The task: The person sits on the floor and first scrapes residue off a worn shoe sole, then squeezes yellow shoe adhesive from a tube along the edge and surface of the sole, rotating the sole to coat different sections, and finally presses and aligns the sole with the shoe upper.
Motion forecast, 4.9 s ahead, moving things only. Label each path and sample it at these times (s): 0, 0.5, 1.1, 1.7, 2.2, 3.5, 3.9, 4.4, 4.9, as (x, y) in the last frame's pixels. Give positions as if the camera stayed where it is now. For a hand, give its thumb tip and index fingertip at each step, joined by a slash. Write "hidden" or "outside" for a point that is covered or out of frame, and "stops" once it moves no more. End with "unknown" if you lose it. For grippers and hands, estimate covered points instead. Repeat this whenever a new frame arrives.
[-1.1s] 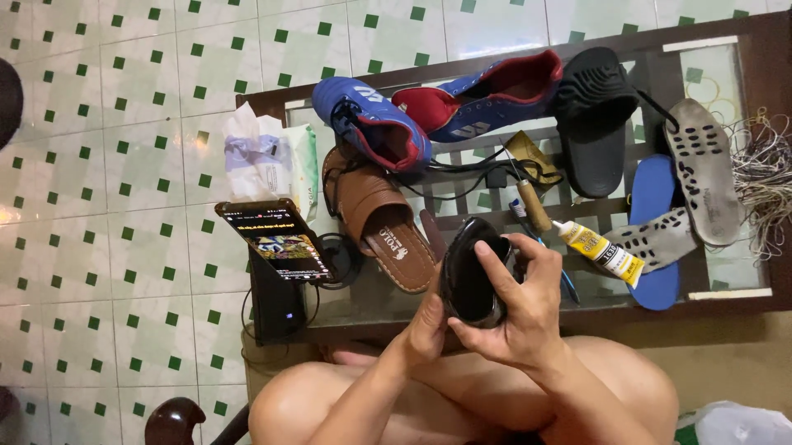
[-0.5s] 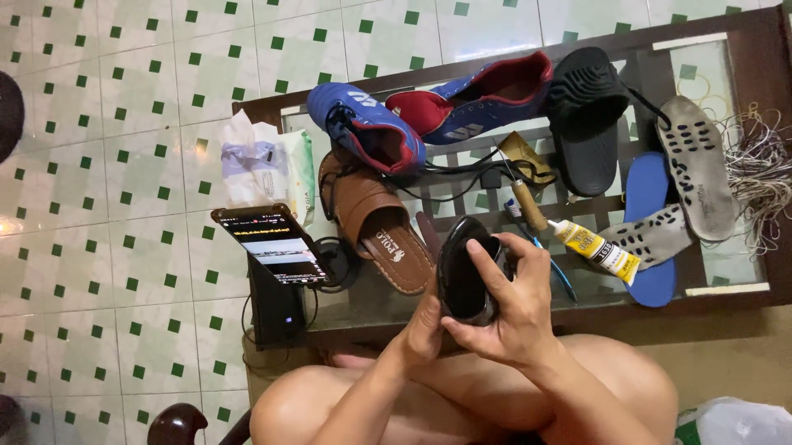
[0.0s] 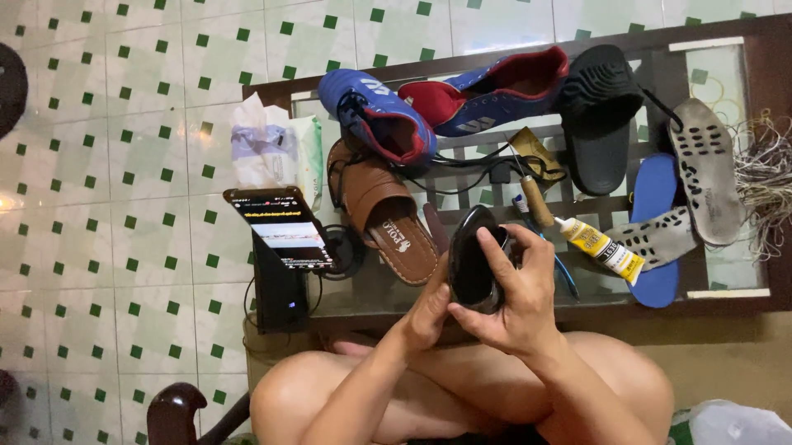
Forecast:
black slide sandal with camouflage strap: (478, 262) (470, 263) (466, 277) (466, 287) (486, 319) (539, 259) (547, 259) (536, 260) (535, 260)
left hand: (444, 285)/(470, 241) (440, 286)/(469, 244) (446, 294)/(452, 267) (450, 278)/(446, 275) (479, 296)/(478, 291) (506, 344)/(490, 269) (511, 343)/(491, 273) (514, 353)/(492, 281) (501, 364)/(489, 268)
right hand: (450, 303)/(483, 229) (447, 305)/(475, 233) (443, 307)/(465, 258) (464, 302)/(501, 240) (500, 285)/(507, 287) (626, 208)/(601, 200) (630, 212)/(600, 200) (620, 212)/(589, 199) (610, 210)/(578, 200)

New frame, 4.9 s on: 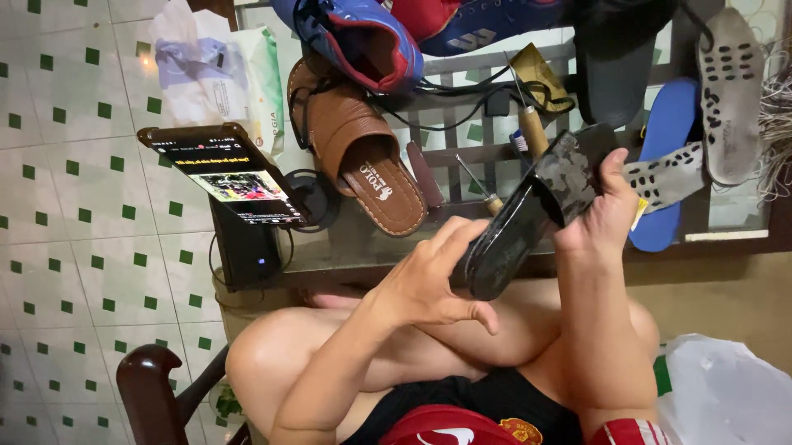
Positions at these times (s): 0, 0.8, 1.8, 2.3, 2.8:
black slide sandal with camouflage strap: (538, 210) (537, 203) (555, 202) (518, 207) (526, 206)
left hand: (498, 330)/(486, 223) (496, 303)/(478, 222) (488, 301)/(494, 235) (500, 305)/(482, 221) (493, 273)/(476, 242)
right hand: (626, 150)/(589, 138) (634, 138)/(606, 124) (657, 137)/(622, 131) (589, 138)/(553, 134) (625, 133)/(595, 127)

